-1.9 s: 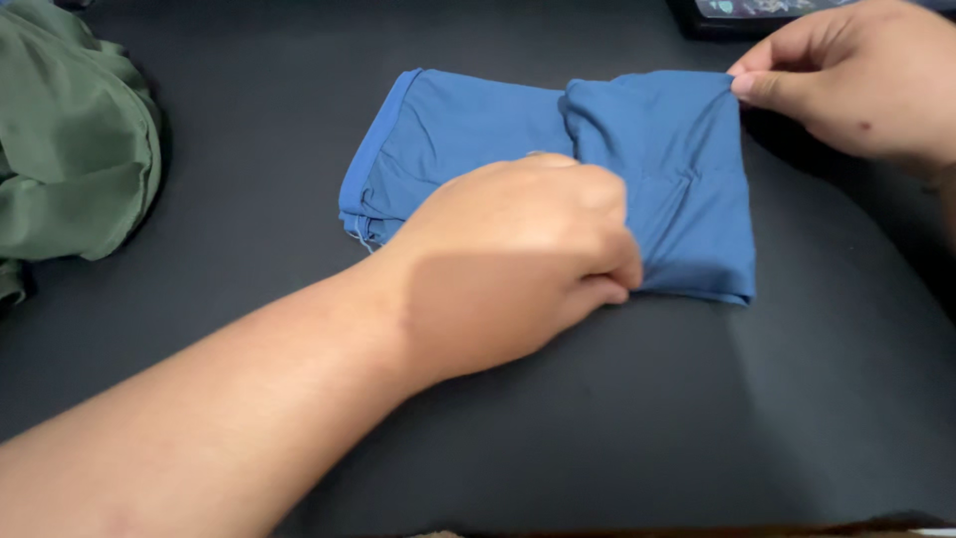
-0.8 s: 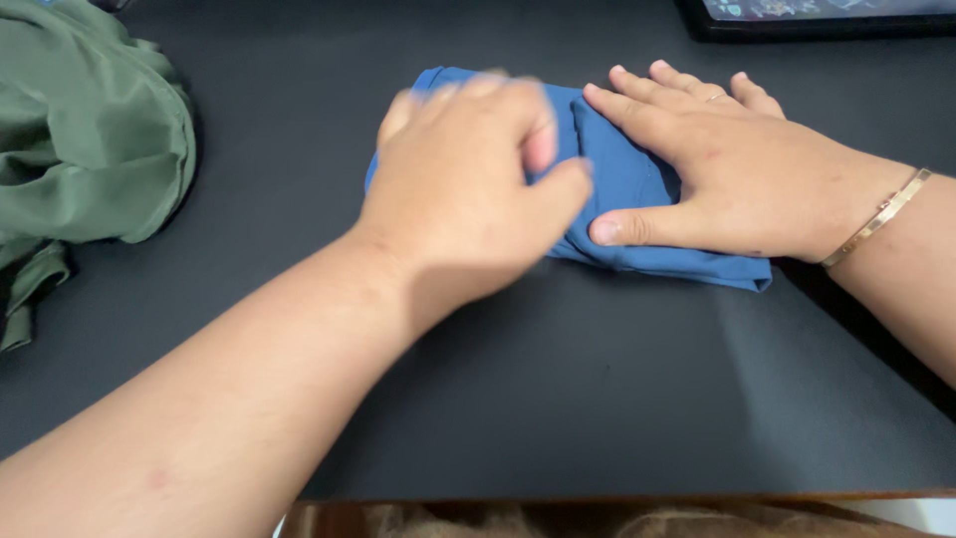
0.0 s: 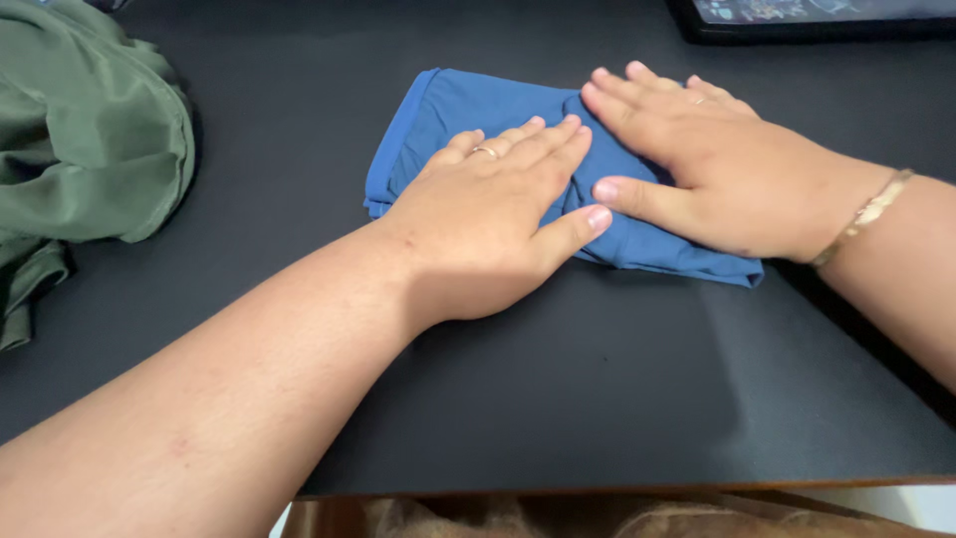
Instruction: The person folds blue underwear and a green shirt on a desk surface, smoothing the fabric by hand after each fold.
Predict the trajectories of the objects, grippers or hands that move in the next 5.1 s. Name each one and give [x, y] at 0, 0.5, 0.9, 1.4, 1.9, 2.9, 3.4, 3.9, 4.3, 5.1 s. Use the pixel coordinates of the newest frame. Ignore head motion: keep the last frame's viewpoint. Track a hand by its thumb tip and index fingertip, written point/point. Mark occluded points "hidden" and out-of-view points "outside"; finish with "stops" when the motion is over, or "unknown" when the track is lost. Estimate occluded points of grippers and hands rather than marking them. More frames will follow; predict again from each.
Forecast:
blue underwear: [583, 176] [583, 176] [586, 176] [587, 173] [610, 168] [579, 165] [594, 177] [594, 177] [594, 177] [604, 164]
left hand: [601, 216]/[575, 125] [589, 219]/[572, 126] [598, 220]/[576, 125] [604, 227]/[581, 119] [645, 87]/[617, 74] [728, 236]/[723, 25] [636, 203]/[625, 68] [586, 249]/[606, 114] [571, 242]/[588, 121] [550, 171]/[546, 92]
right hand: [616, 203]/[603, 85] [680, 218]/[670, 74] [693, 101]/[703, 93] [716, 45]/[699, 70] [716, 72]/[697, 78] [732, 87]/[726, 55] [688, 119]/[682, 53] [666, 242]/[648, 99] [663, 265]/[634, 147] [706, 146]/[749, 154]

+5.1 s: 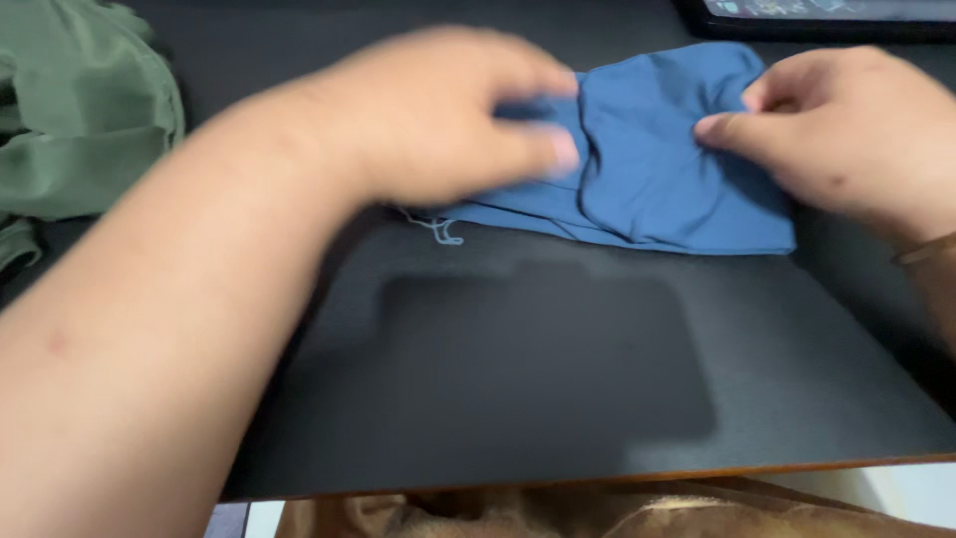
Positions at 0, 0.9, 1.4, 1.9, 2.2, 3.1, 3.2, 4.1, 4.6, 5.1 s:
blue underwear: [605, 152] [577, 115] [543, 121] [589, 162] [587, 160] [602, 168] [598, 166] [577, 178] [566, 173] [552, 186]
left hand: [551, 158]/[546, 78] [529, 33]/[539, 28] [492, 51]/[490, 66] [577, 197]/[539, 12] [580, 117]/[531, 34] [649, 209]/[527, 57] [652, 199]/[532, 32] [630, 210]/[557, 54] [589, 246]/[477, 82] [485, 165]/[464, 147]
right hand: [709, 134]/[752, 143] [625, 37]/[599, 33] [575, 167]/[541, 86] [637, 78]/[625, 51] [649, 70]/[653, 77] [710, 78]/[710, 100] [719, 127]/[718, 122] [610, 112]/[579, 29] [599, 118]/[588, 46] [568, 173]/[525, 81]

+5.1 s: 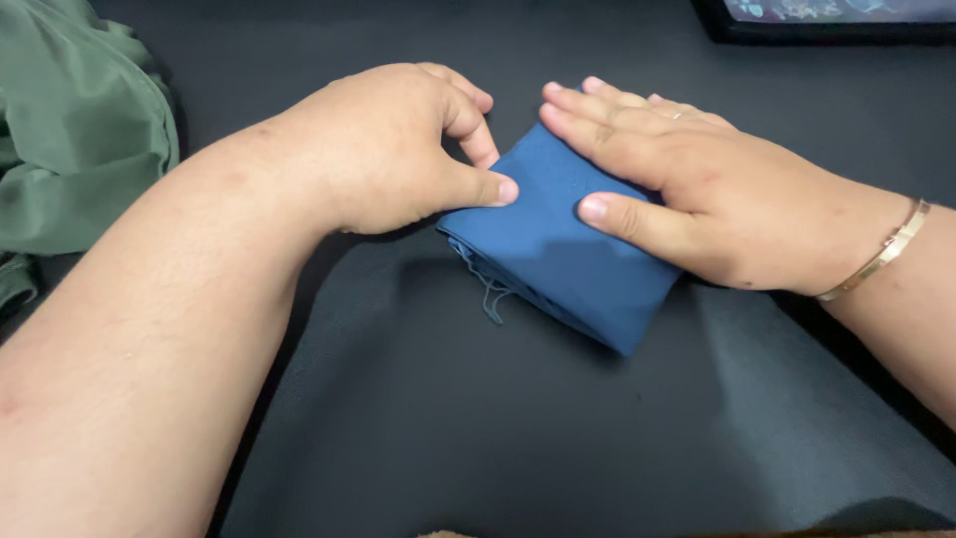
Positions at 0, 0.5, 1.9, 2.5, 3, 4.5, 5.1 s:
blue underwear: [575, 232] [633, 208] [582, 91] [624, 144] [658, 158] [655, 165] [847, 144]
left hand: [504, 201]/[481, 178] [662, 252]/[666, 137] [617, 103]/[586, 28] [652, 223]/[616, 143] [634, 67]/outside [631, 176]/[590, 38] [126, 10]/outside
right hand: [592, 216]/[548, 116] [837, 29]/[796, 45] outside [565, 74]/[539, 101] [683, 4]/outside [617, 114]/outside [760, 175]/[745, 64]

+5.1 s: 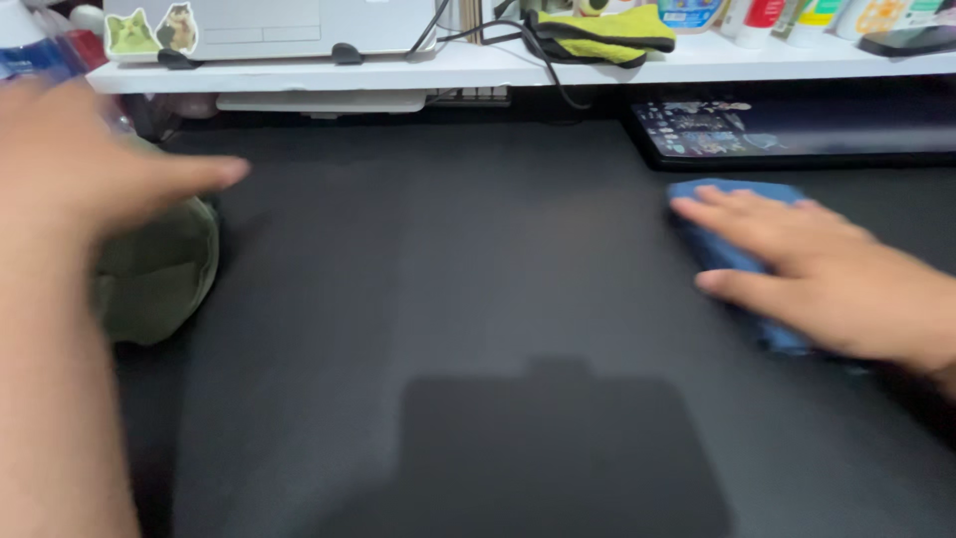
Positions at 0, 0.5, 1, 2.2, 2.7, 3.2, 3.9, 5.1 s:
blue underwear: [769, 262] hidden hidden hidden hidden hidden outside outside
green shirt: [127, 247] [299, 246] [715, 326] [571, 219] [630, 361] [615, 269] [706, 361] [590, 244]
left hand: [219, 180]/[100, 133] [393, 226]/[366, 200] [482, 296]/[550, 308] [347, 149]/[349, 153] [546, 258]/[568, 191] [374, 173]/[366, 182] [569, 196]/[589, 232] [271, 43]/[364, 72]

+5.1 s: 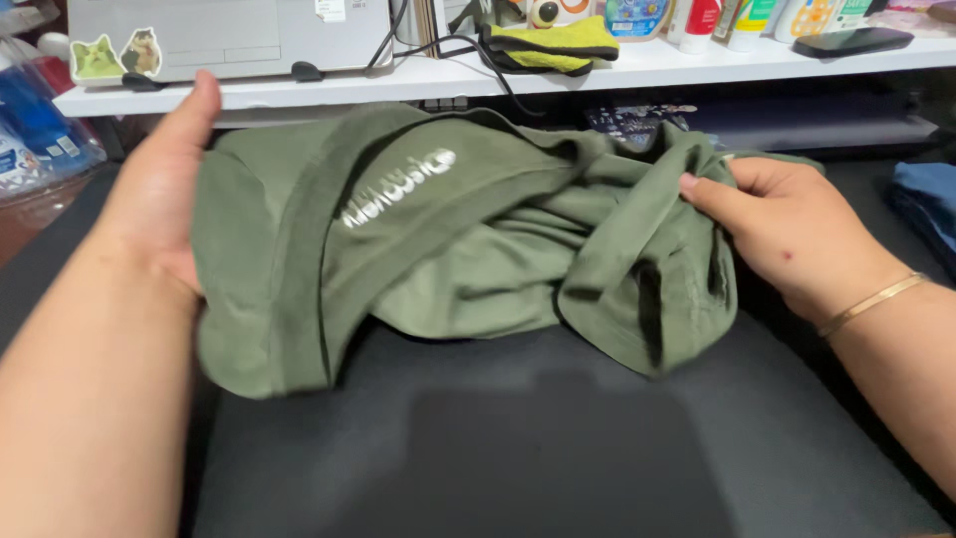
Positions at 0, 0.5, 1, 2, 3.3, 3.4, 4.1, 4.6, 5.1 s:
green shirt: [471, 239] [505, 258] [437, 235] [407, 204] [355, 213] [356, 216] [428, 212] [402, 215] [485, 221]
left hand: [203, 65]/[303, 90] [391, 271]/[378, 216] [150, 65]/[220, 74] [471, 223]/[468, 192] [561, 174]/[564, 180] [549, 172]/[558, 182] [458, 138]/[530, 141] [515, 250]/[498, 193] [478, 151]/[519, 166]
right hand: [686, 187]/[672, 204] [605, 289]/[609, 190] [644, 282]/[659, 151] [618, 284]/[618, 203] [584, 156]/[565, 147] [589, 184]/[566, 176] [664, 137]/[606, 147] [600, 188]/[579, 182] [633, 200]/[651, 164]

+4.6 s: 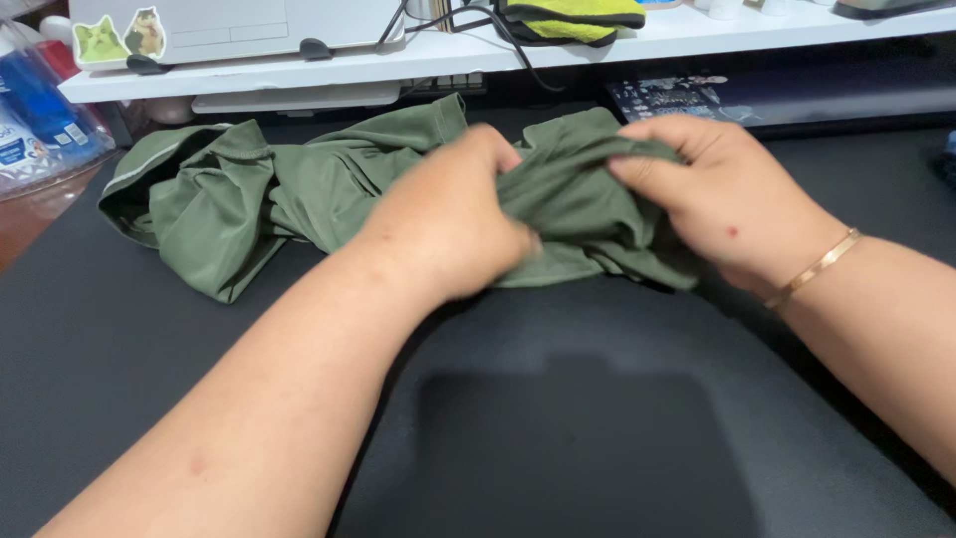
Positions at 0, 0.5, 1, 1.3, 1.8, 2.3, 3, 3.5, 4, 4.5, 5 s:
green shirt: [411, 194] [496, 200] [464, 207] [496, 213] [528, 212] [558, 265] [581, 248] [602, 256] [579, 263] [573, 249] [594, 261]
left hand: [527, 229]/[509, 170] [488, 124]/[530, 140] [557, 192]/[560, 194] [544, 250]/[519, 201] [294, 93]/[308, 61] [582, 179]/[593, 179] [468, 123]/[486, 95] [552, 236]/[531, 174] [546, 128]/[583, 140] [519, 131]/[548, 139] [549, 189]/[528, 171]
right hand: [615, 162]/[593, 157] [650, 174]/[669, 137] [563, 254]/[548, 98] [597, 211]/[580, 180] [692, 147]/[683, 124] [601, 222]/[569, 162] [584, 227]/[595, 143] [678, 152]/[654, 118] [613, 199]/[604, 154] [587, 233]/[577, 171] [613, 202]/[601, 167]

